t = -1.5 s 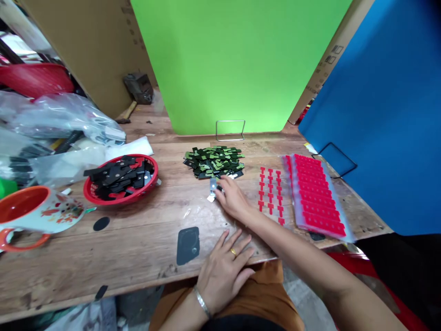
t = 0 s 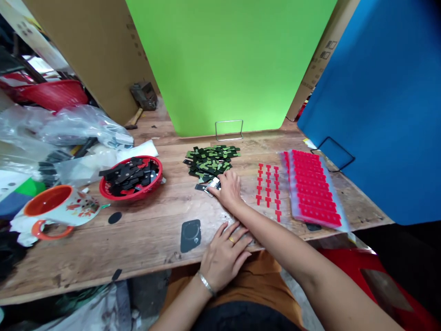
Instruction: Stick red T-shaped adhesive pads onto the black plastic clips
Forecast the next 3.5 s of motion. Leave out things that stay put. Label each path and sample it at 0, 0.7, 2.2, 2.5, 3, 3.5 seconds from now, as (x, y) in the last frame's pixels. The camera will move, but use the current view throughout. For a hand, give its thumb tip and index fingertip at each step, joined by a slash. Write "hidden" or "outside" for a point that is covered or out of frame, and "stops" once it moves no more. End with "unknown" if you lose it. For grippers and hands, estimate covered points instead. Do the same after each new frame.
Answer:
black plastic clip: (215, 184) (210, 194) (267, 208) stops
left hand: (248, 253)/(255, 241) (207, 198)/(208, 194) (272, 213)/(267, 213) (269, 215)/(264, 214) (271, 210)/(267, 210) (269, 210)/(267, 210)
right hand: (209, 188)/(217, 180) (214, 195)/(212, 192) (279, 216)/(277, 217) stops

